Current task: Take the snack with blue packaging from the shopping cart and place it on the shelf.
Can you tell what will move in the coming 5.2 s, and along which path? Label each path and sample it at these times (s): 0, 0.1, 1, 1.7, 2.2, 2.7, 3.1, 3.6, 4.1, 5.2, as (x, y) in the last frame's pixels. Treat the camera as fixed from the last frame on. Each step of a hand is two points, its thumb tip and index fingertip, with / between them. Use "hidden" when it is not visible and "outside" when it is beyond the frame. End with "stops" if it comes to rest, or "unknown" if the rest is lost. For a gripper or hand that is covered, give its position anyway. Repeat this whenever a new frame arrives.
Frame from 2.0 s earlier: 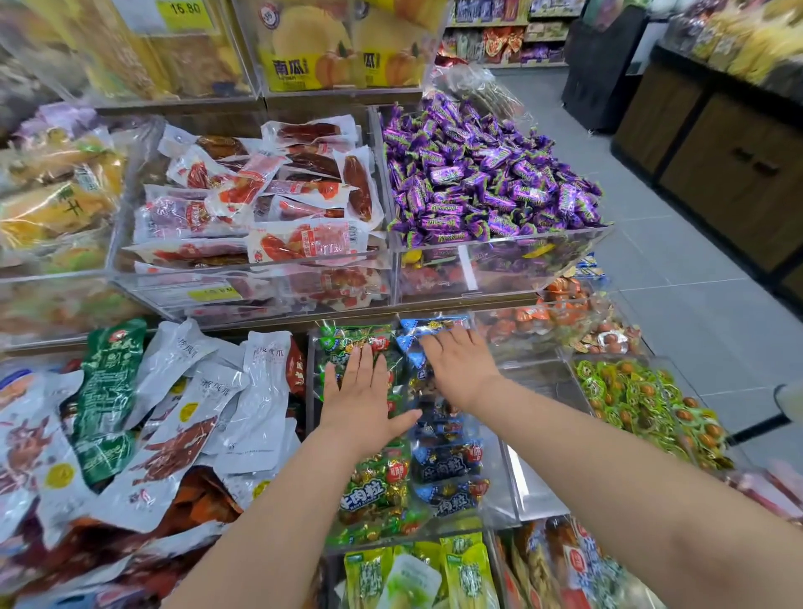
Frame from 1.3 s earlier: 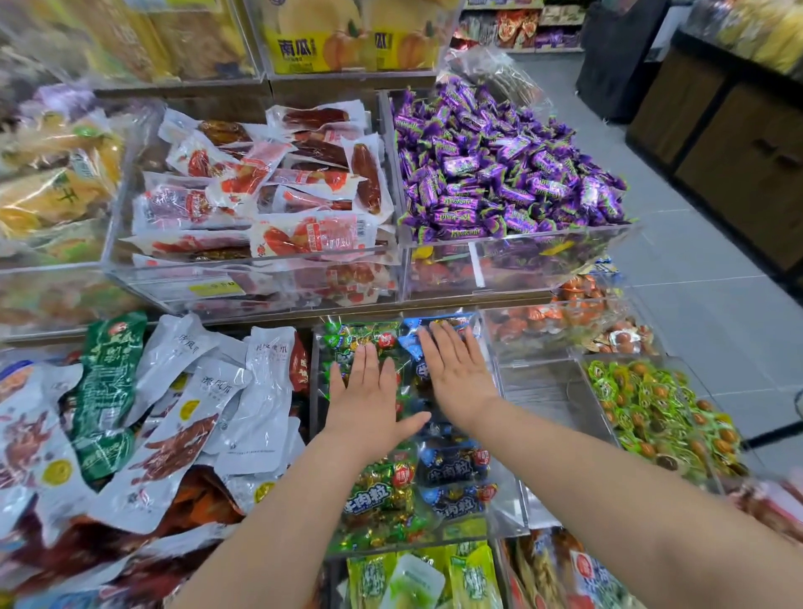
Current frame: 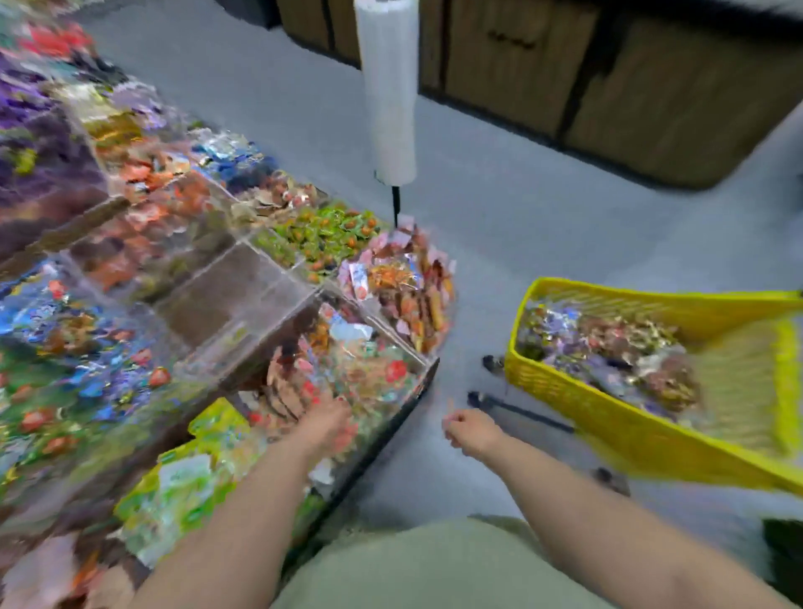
blue beef snack packet: hidden hidden (653, 374) (627, 391) (615, 378) (546, 328) (514, 330) (555, 314) hidden hidden
blue beef snack packet: hidden hidden (571, 364) (571, 364) (571, 364) (571, 364) (564, 370) (590, 303) (516, 312) (491, 333)
left hand: (343, 412)/(347, 415) (394, 427)/(402, 435) (533, 316)/(531, 319) (530, 345)/(538, 345) (588, 349)/(577, 362) (551, 331)/(548, 333) (517, 323)/(515, 327) (551, 300)/(560, 308) (515, 296)/(519, 306) (499, 314)/(485, 326)
right hand: (444, 424)/(444, 436) (528, 468)/(530, 476) (654, 401)/(656, 397) (647, 393)/(648, 398) (621, 379)/(620, 394) (592, 335)/(590, 344) (574, 362)/(600, 381) (599, 313)/(598, 303) (564, 317)/(560, 301) (579, 331)/(586, 330)

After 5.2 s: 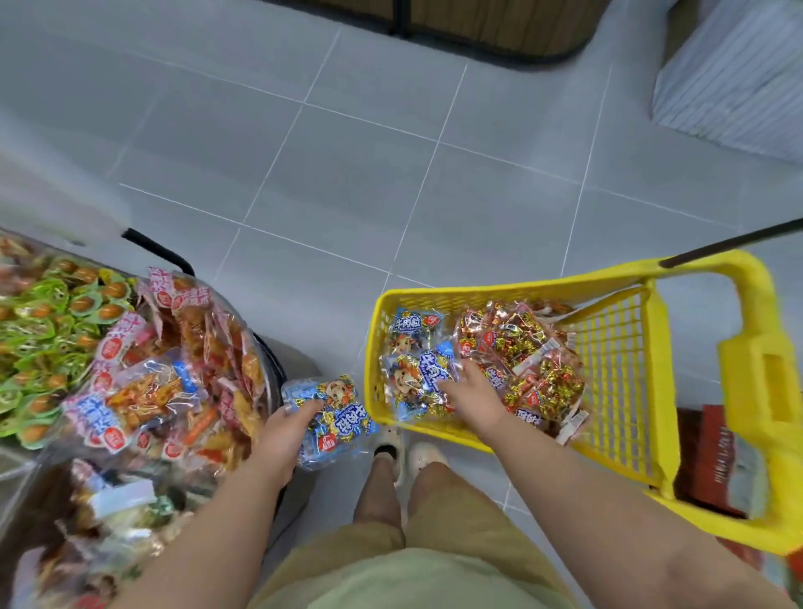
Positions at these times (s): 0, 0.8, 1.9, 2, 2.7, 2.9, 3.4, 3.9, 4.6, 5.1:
blue beef snack packet: (329, 417) outside outside outside outside outside outside outside outside outside
blue beef snack packet: (422, 380) (270, 519) outside outside outside outside outside outside outside outside
left hand: (326, 399)/(320, 406) outside unknown
right hand: (436, 378)/(449, 361) (261, 536)/(272, 504) outside outside outside outside outside outside outside outside

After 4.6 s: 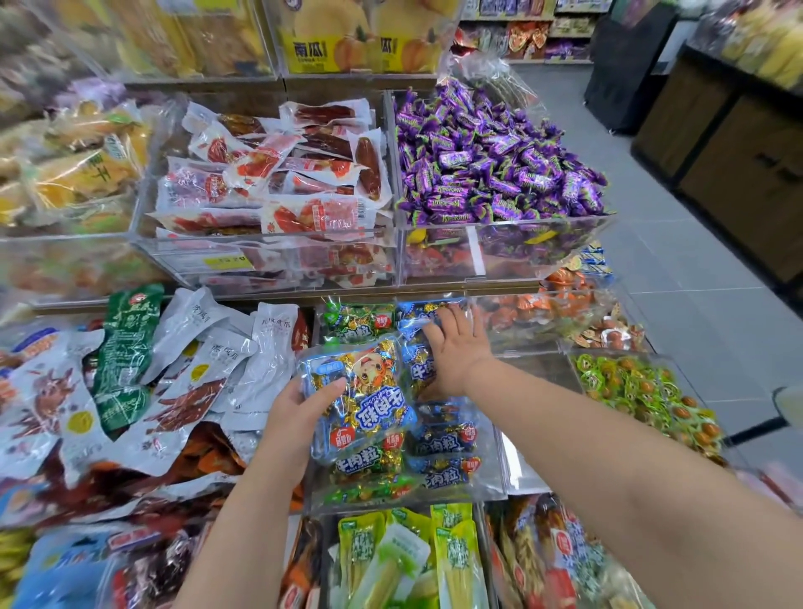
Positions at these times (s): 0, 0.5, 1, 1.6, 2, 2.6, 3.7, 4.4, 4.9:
blue beef snack packet: hidden hidden (375, 373) (379, 393) (378, 407) (334, 402) (344, 410) (371, 405) (437, 410)
blue beef snack packet: (360, 396) (413, 406) (445, 353) (438, 438) (451, 430) (429, 372) (427, 360) (433, 340) (433, 340)
blue beef snack packet: (429, 337) (431, 315) stops
left hand: (346, 383)/(340, 372) (420, 394)/(400, 372) (418, 391)/(368, 353) (408, 407)/(394, 394) (377, 379)/(354, 368) (318, 373)/(277, 378) (337, 377)/(306, 383) (349, 362)/(345, 377) (429, 484)/(429, 380)
right hand: (413, 392)/(424, 318) (410, 417)/(412, 349) (449, 360)/(456, 379) (429, 450)/(412, 368) (446, 446)/(458, 391) (421, 380)/(416, 344) (416, 401)/(403, 320) (422, 343)/(422, 315) (454, 401)/(443, 382)

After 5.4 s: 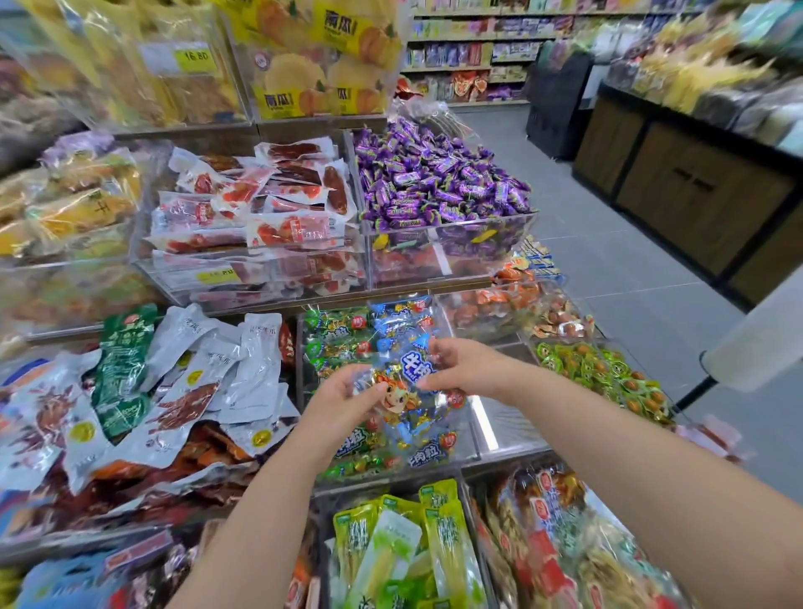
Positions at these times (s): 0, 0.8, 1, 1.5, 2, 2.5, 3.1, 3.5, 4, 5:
left hand: (387, 385)/(382, 369) (387, 459)/(361, 362) (395, 461)/(372, 364) (390, 470)/(366, 368) (385, 397)/(370, 368) (539, 579)/(549, 582) outside outside outside outside
right hand: (412, 383)/(416, 347) (408, 398)/(391, 343) (416, 398)/(387, 342) (387, 398)/(395, 332) (421, 398)/(417, 375) outside outside outside outside outside

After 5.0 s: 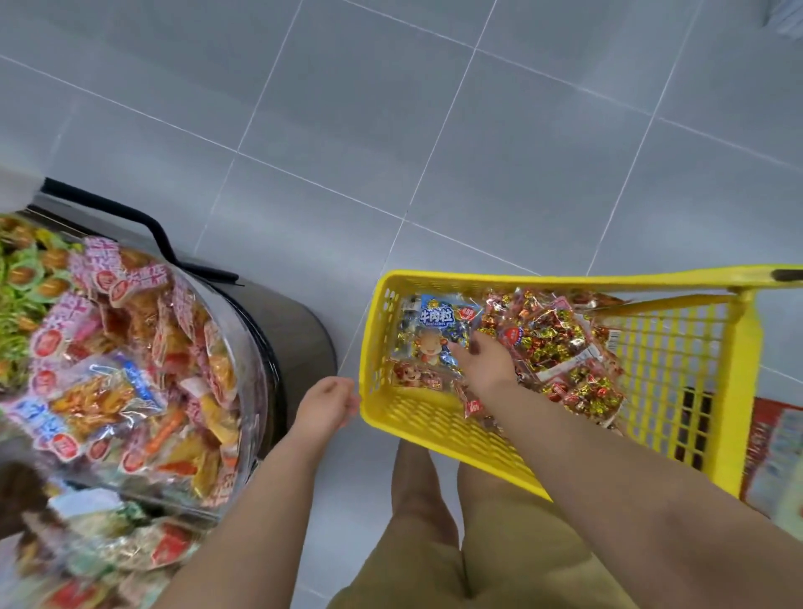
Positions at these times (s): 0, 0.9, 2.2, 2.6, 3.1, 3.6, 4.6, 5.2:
blue beef snack packet: (439, 331) (318, 377) (324, 395) (321, 401) (301, 462) outside outside outside
blue beef snack packet: hidden (419, 317) (348, 388) (337, 386) (320, 444) outside outside outside
blue beef snack packet: hidden hidden (408, 321) (411, 340) hidden hidden hidden hidden
left hand: (348, 386)/(358, 389) (315, 364)/(317, 359) (341, 396)/(336, 381) (329, 391)/(322, 379) (302, 454)/(287, 436) outside outside outside
right hand: (449, 340)/(466, 338) (418, 327)/(432, 337) (424, 321)/(440, 331) (429, 337)/(433, 335) (397, 397)/(367, 362) outside/(79, 529) outside outside

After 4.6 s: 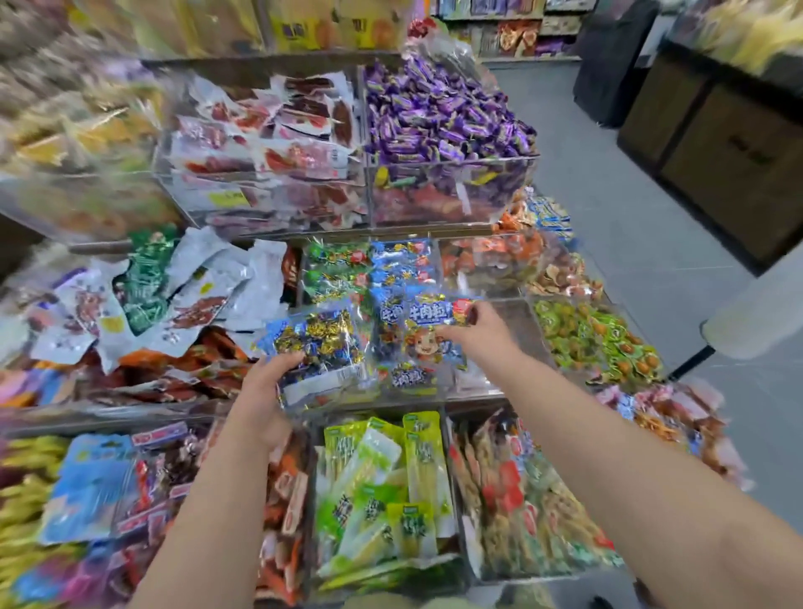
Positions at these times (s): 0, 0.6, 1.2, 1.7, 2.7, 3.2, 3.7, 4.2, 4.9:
blue beef snack packet: (307, 355) (299, 328) (320, 316) (367, 311) (357, 305) (371, 299) (350, 333) (347, 329) (344, 331)
blue beef snack packet: (321, 353) (309, 324) (330, 315) (381, 313) (389, 334) (402, 332) (416, 323) (416, 344) (411, 336)
blue beef snack packet: (429, 330) (387, 284) (385, 259) stops
left hand: (302, 354)/(300, 359) (300, 322)/(291, 324) (315, 304)/(304, 301) (370, 306)/(350, 285) (380, 295)/(351, 281) (375, 288)/(355, 273) (338, 312)/(319, 314) (333, 304)/(314, 306) (323, 309)/(305, 316)
right hand: (433, 324)/(456, 313) (400, 354)/(403, 287) (399, 347)/(394, 278) (391, 300)/(398, 283) (385, 346)/(385, 276) (391, 337)/(415, 301) (422, 329)/(444, 302) (426, 358)/(425, 324) (424, 357)/(415, 349)

